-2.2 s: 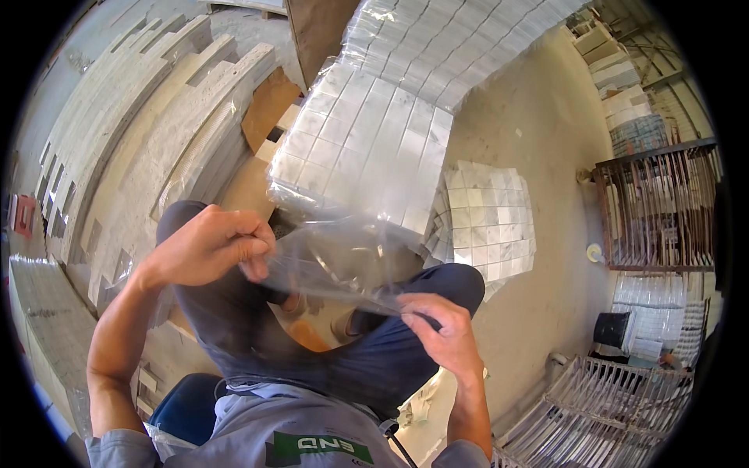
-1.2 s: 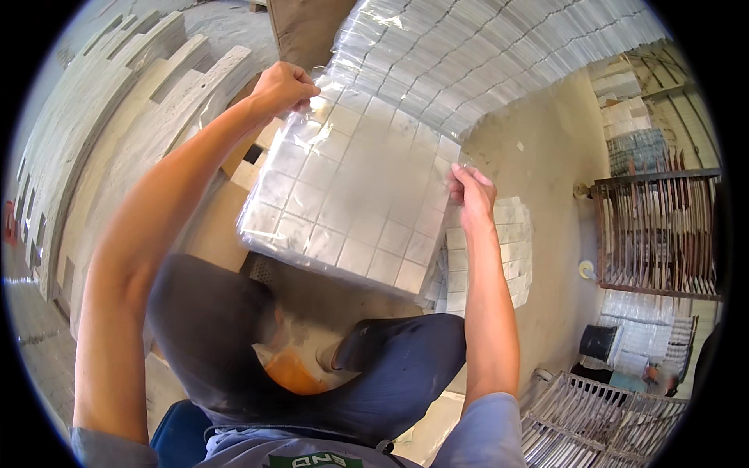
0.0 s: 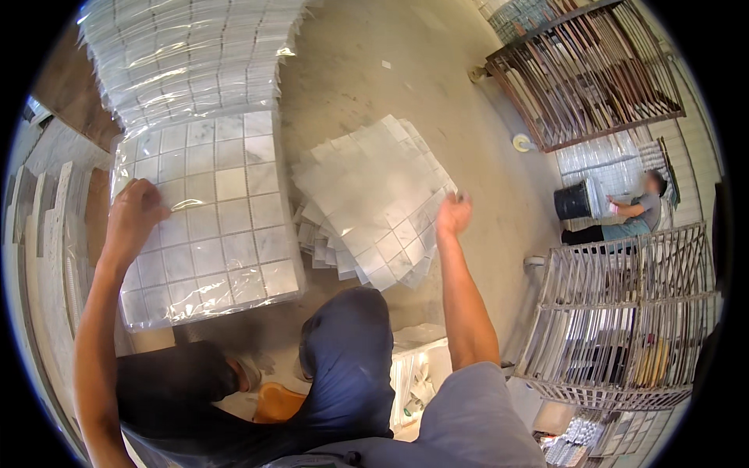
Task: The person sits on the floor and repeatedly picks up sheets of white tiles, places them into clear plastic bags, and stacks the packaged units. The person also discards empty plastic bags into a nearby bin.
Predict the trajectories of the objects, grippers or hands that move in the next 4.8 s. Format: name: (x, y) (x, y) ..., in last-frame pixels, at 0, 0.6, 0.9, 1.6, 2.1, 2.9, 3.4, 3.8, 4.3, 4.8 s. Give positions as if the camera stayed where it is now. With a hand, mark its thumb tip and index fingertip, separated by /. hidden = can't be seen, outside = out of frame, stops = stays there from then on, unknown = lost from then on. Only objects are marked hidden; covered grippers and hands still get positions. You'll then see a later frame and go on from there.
white marble mosaic tile sheet: (377, 199) (372, 198) (374, 201) (369, 202) (375, 200) (427, 166) (499, 207) (239, 211) (205, 199) (215, 203)
left hand: (159, 213)/(151, 201) (155, 215)/(146, 202) (153, 214)/(146, 203) (147, 216)/(139, 208) (153, 213)/(145, 205) (154, 199)/(148, 199) (282, 292)/(318, 224) (167, 332)/(171, 310) (135, 266)/(143, 267) (150, 270)/(154, 271)
right hand: (451, 191)/(462, 193) (445, 204)/(450, 209) (449, 210)/(454, 215) (452, 205)/(450, 205) (449, 203)/(445, 201) (541, 132)/(538, 116) unknown

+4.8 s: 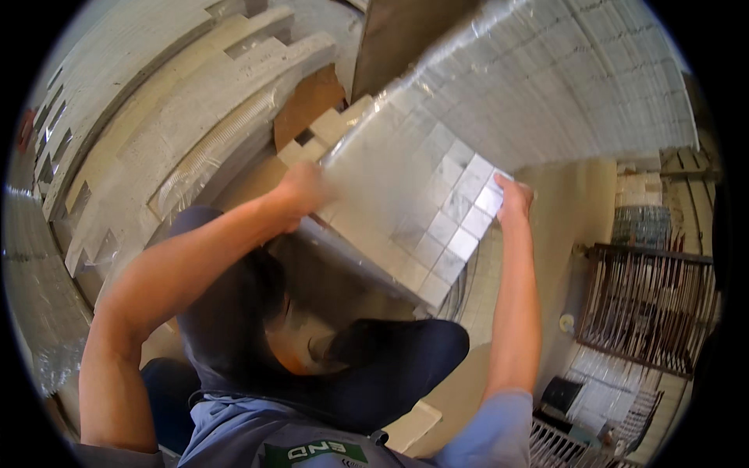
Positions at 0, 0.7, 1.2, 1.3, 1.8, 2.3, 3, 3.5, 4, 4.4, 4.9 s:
white marble mosaic tile sheet: (410, 197) (394, 191) (404, 194) (407, 206) (413, 194) stops
clear plastic sheet: hidden hidden hidden hidden hidden (343, 407) (341, 404) (348, 412) (363, 414) (367, 427) (386, 426)
left hand: (342, 190)/(334, 191) (330, 179)/(315, 160) (326, 165)/(314, 144) (334, 170)/(323, 151) (320, 147)/(302, 123) (317, 142)/(299, 122) (322, 146)/(300, 120) (326, 152)/(302, 129) (331, 162)/(309, 141) (324, 141)/(311, 105) (418, 401)/(442, 404)
right hand: (493, 174)/(493, 174) (451, 223)/(466, 226) (460, 226)/(474, 227) (497, 288)/(503, 272) (357, 412)/(364, 416) (357, 400)/(360, 402) (361, 400)/(362, 402) (364, 413)/(361, 416) (377, 422)/(378, 427) (393, 440)/(394, 440) (404, 448)/(401, 447)

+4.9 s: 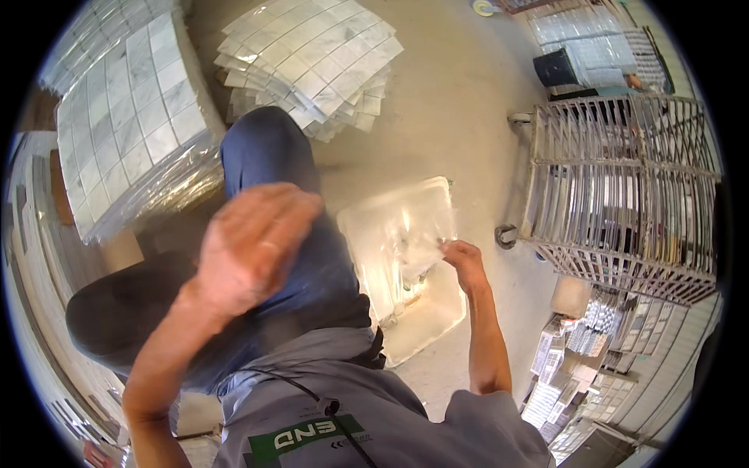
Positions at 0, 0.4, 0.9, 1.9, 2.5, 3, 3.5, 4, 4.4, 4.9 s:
clear plastic sheet: (404, 248) (420, 192) (419, 229) (422, 244) (431, 285) (451, 209) (87, 243) (136, 198) (152, 217) (109, 215)
left hand: (291, 227)/(309, 201) (401, 214)/(373, 133) (419, 193)/(406, 184) (444, 225)/(440, 217) (458, 272)/(468, 264) (329, 178)/(345, 143) unknown
right hand: (444, 249)/(442, 251) (503, 222)/(501, 219) (478, 231)/(484, 233) (445, 267)/(450, 250) (502, 277)/(497, 239) (593, 126)/(600, 132) outside (421, 81)/(409, 73) (332, 187)/(337, 136) (438, 219)/(435, 214)

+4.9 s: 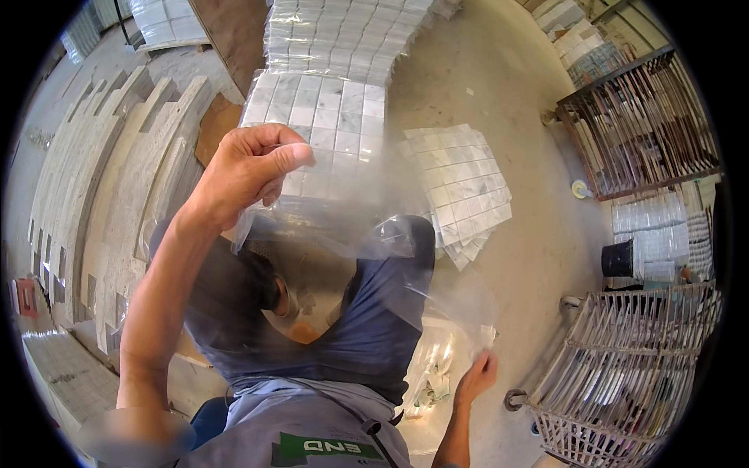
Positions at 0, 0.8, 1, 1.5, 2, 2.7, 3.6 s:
white marble mosaic tile sheet: (459, 181) (459, 181) (459, 181) (459, 181) (459, 181) (459, 181) (446, 191)
clear plastic sheet: (322, 211) (281, 233) (284, 251) (298, 162) (309, 149) stops
left hand: (308, 145)/(303, 161) (303, 328)/(322, 315) (247, 271)/(266, 240) (235, 140)/(238, 136) (263, 86)/(258, 77) (294, 118)/(290, 106) (290, 139)/(286, 127)
right hand: (482, 356)/(480, 352) (325, 313)/(302, 260) (324, 274)/(321, 261) (378, 173)/(378, 171) (386, 111)/(392, 106) (386, 107)/(394, 103) (516, 213)/(517, 215)

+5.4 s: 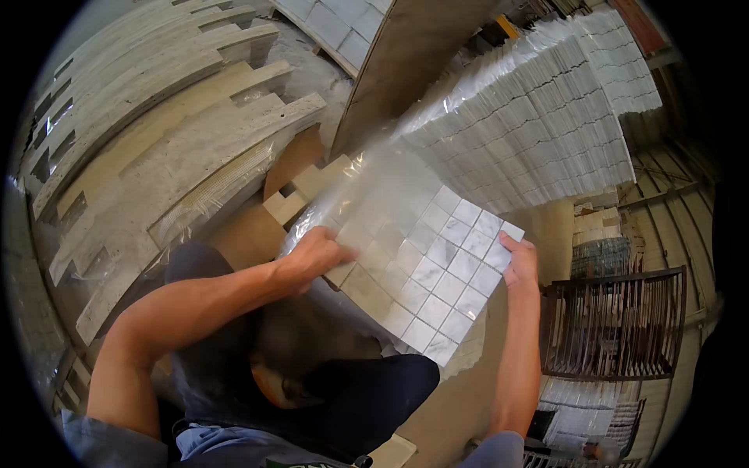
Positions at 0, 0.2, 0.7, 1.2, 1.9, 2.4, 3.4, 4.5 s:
white marble mosaic tile sheet: (415, 252) (399, 240) (389, 248) (380, 241) (377, 242) (385, 244) stops
clear plastic sheet: hidden hidden hidden hidden hidden (362, 453) (386, 464) (461, 438)
left hand: (358, 253)/(353, 257) (344, 240)/(339, 245) (341, 236)/(331, 237) (329, 218)/(316, 196) (318, 205)/(309, 182) (305, 183)/(299, 160) (313, 171)/(305, 152) (493, 424)/(504, 430)
right hand: (501, 233)/(500, 226) (474, 218)/(474, 214) (455, 231)/(456, 227) (430, 273)/(439, 276) (406, 267)/(422, 269) (416, 438)/(413, 433) outside/(416, 466) (492, 442)/(537, 432)

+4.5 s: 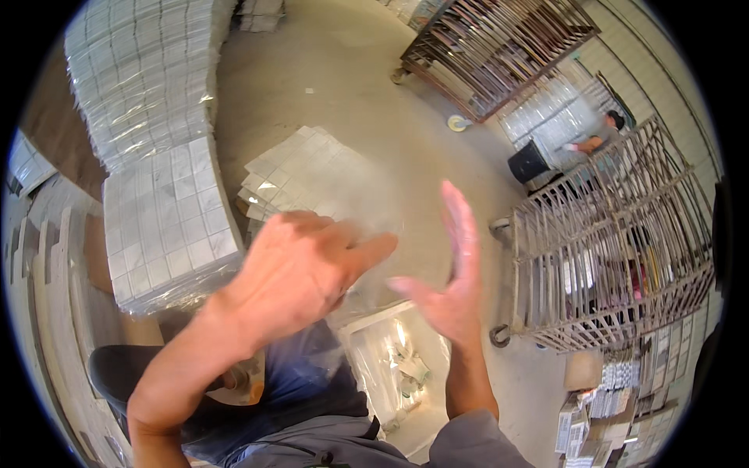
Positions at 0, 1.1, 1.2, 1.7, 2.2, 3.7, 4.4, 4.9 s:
clear plastic sheet: (357, 298) (189, 300) (183, 305) (182, 238) (193, 232) (185, 232) stops
left hand: (356, 254)/(385, 244) (84, 233)/(84, 226) (87, 229)/(89, 224) (117, 203)/(118, 201) (126, 182)/(124, 185) (140, 212)/(135, 208) (138, 214)/(134, 210) (134, 217)/(132, 211)
right hand: (405, 265)/(459, 195) (221, 194)/(222, 189) (215, 193)/(220, 188) (236, 158)/(239, 160) (227, 136)/(230, 136) (381, 196)/(388, 191) (394, 183)/(400, 185) (392, 173)/(396, 169)

